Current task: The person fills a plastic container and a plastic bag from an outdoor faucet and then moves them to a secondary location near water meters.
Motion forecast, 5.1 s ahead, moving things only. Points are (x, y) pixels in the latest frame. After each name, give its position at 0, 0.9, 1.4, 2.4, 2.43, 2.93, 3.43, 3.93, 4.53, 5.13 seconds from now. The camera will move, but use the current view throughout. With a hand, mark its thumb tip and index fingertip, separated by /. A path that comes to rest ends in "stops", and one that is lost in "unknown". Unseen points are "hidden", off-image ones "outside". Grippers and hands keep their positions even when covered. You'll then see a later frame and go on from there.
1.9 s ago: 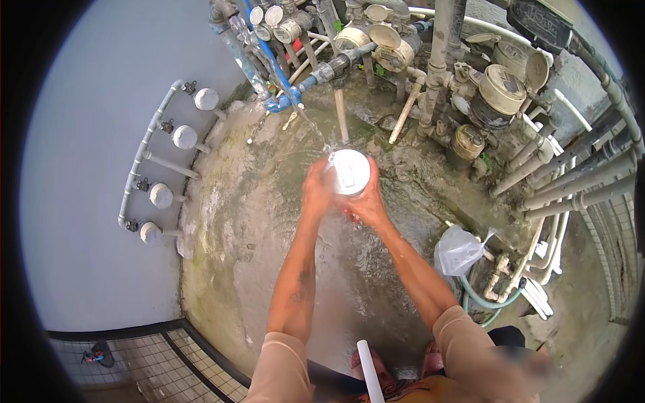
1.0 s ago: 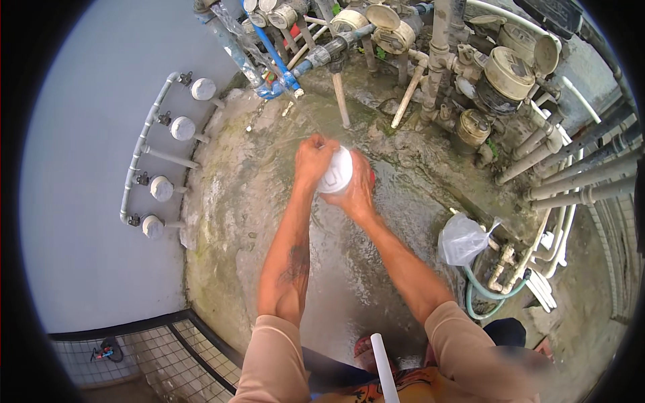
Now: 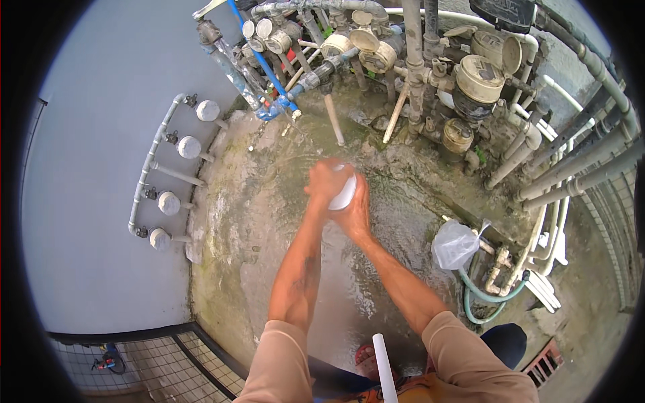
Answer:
red plastic jug with white rim: (344, 195) (341, 201) (346, 190) (348, 190) (347, 188) (340, 193) (340, 195) (333, 193) stops
round white jug lid: (340, 187) (342, 177) (348, 161) (346, 160) (344, 158) (338, 164) (337, 173) (325, 184) (328, 180) (317, 181)
left hand: (349, 166)/(339, 162) (335, 154)/(337, 160) (328, 165)/(328, 157) (339, 147)/(338, 142) (334, 148)/(333, 142) (320, 146)/(318, 147) (349, 193)/(337, 149) (344, 191)/(322, 161) (341, 173)/(324, 155) (324, 165)/(302, 159)
right hand: (321, 207)/(355, 165) (332, 198)/(357, 157) (340, 180)/(364, 144) (333, 179)/(362, 143) (332, 177)/(360, 141) (339, 178)/(354, 149) (342, 198)/(357, 161) (324, 208)/(347, 158) (325, 203)/(349, 157) (319, 204)/(338, 157)

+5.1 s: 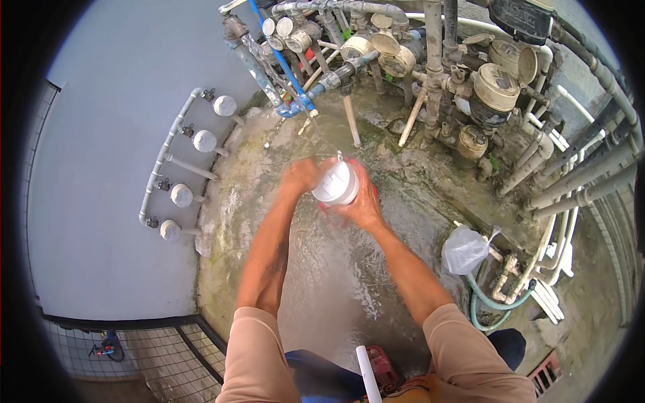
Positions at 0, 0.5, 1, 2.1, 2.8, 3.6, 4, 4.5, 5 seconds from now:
red plastic jug with white rim: (348, 191) (355, 189) (358, 183) (374, 215) (355, 219) (349, 185) (355, 180) stops
round white jug lid: (334, 181) (300, 204) (279, 261) stops
left hand: (342, 166)/(320, 159) (308, 188)/(293, 185) (373, 197)/(361, 173) (344, 198)/(363, 190) (371, 214)/(325, 195) (374, 192)/(332, 179) (359, 225)/(334, 197) (361, 277)/(353, 245) (463, 256)/(458, 237)
right hand: (334, 204)/(355, 158) (350, 206)/(375, 160) (373, 187)/(386, 164) (366, 225)/(408, 202) (393, 184)/(406, 154) outside outside outside (522, 239)/(521, 236)

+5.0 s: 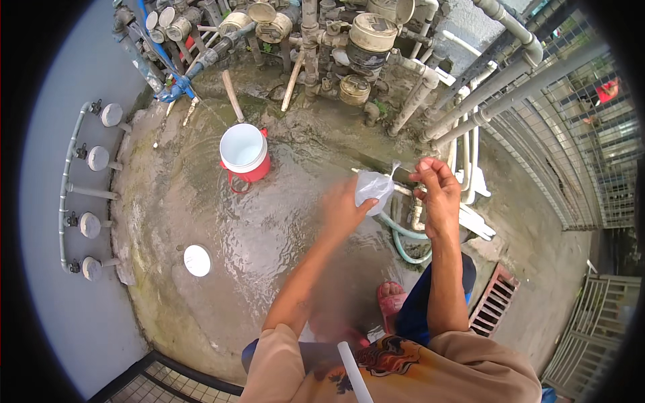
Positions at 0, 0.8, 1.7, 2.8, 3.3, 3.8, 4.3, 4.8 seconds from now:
clear plastic bag: (374, 190) (314, 209) (234, 245) (198, 194) (202, 188) (196, 188) stops
left hand: (369, 196)/(358, 181) (330, 194)/(329, 190) (208, 245)/(210, 247) (206, 139)/(197, 136) (214, 134)/(197, 126) (212, 133)/(196, 126) (213, 130)/(195, 131) (205, 133)/(193, 132)
right hand: (423, 160)/(421, 159) (349, 165)/(345, 165) (255, 170)/(259, 167) (210, 151)/(193, 156) (216, 142)/(192, 147) (216, 139)/(190, 145) stops

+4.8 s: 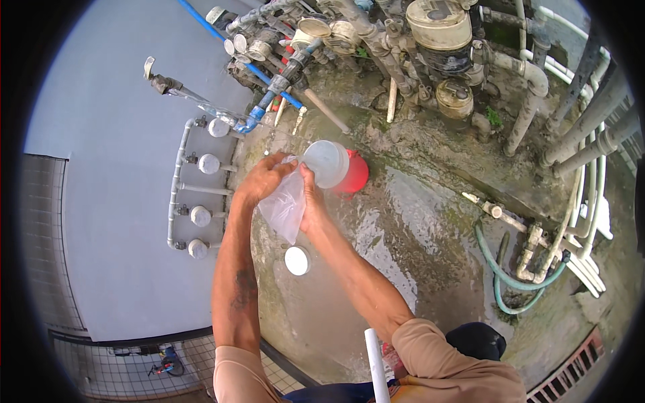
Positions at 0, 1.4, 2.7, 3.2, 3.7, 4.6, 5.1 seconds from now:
clear plastic bag: (284, 206) (307, 202) (360, 211) (364, 208) (371, 196) (385, 200) (377, 206)
left hand: (291, 158)/(286, 154) (284, 203)/(284, 201) (340, 211)/(336, 205) (309, 187)/(307, 172) (311, 172)/(309, 157) (365, 208)/(369, 204) (340, 173)/(331, 158)
right hand: (305, 159)/(286, 162) (313, 199)/(316, 191) (358, 171)/(357, 155) (389, 198)/(383, 199) (392, 193)/(381, 181) (411, 182)/(395, 169) (396, 190)/(381, 175)

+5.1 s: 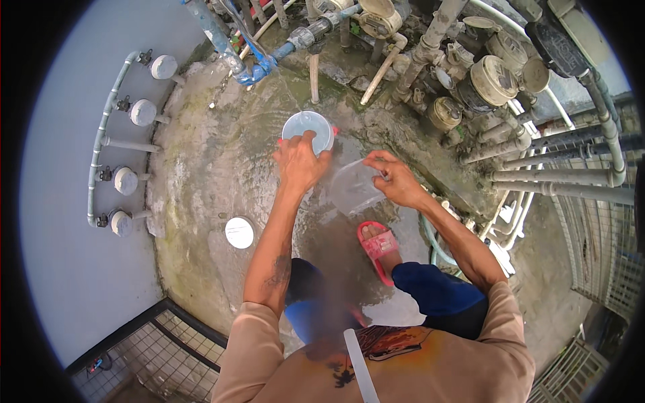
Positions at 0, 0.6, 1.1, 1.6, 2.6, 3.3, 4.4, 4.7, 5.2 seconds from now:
clear plastic bag: (355, 187) (357, 181) (357, 192) (376, 200) (392, 142) (434, 164) (432, 136) (443, 141) (470, 168)
left hand: (322, 149)/(312, 130) (345, 174)/(346, 154) (327, 200)/(332, 191) (353, 192)/(352, 184) (425, 25)/(396, 18) (306, 237)/(303, 222) outside (184, 119)/(172, 107) (254, 239)/(232, 210)
right hand: (377, 176)/(363, 159) (376, 173)/(363, 155) (388, 182)/(383, 177) (396, 188)/(402, 180) (358, 122)/(346, 104) (434, 139)/(441, 152) (436, 126)/(439, 129) (459, 130)/(467, 139) (487, 166)/(489, 164)

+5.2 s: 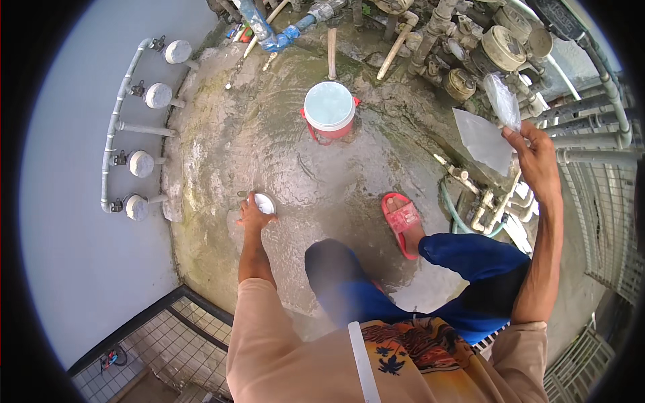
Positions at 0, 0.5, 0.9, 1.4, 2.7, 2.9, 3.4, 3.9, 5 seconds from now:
red plastic jug with white rim: (330, 111) (330, 111) (330, 111) (330, 111) (330, 111) (330, 111) (330, 111) (347, 118) (320, 201)
round white jug lid: (262, 206) (240, 165) (257, 148) (317, 105) (339, 107) (343, 107) (349, 104) (349, 103) (315, 211)
clear plastic bag: (491, 128) (497, 116) (507, 106) (515, 102) (513, 114) (504, 110) (483, 94) (437, 90) (361, 214)
left hand: (273, 216)/(250, 188) (224, 158)/(227, 150) (262, 145)/(243, 134) (315, 127)/(309, 79) (355, 102)/(324, 70) (332, 126)/(335, 79) (362, 118)/(343, 78) (354, 133)/(351, 89) (331, 223)/(298, 201)
right hand: (507, 125)/(508, 125) (514, 102)/(513, 103) (530, 90)/(527, 91) (531, 82)/(519, 81) (528, 73)/(517, 68) (518, 68)/(509, 74) (497, 51)/(489, 59) (436, 72)/(437, 81) (333, 215)/(340, 228)

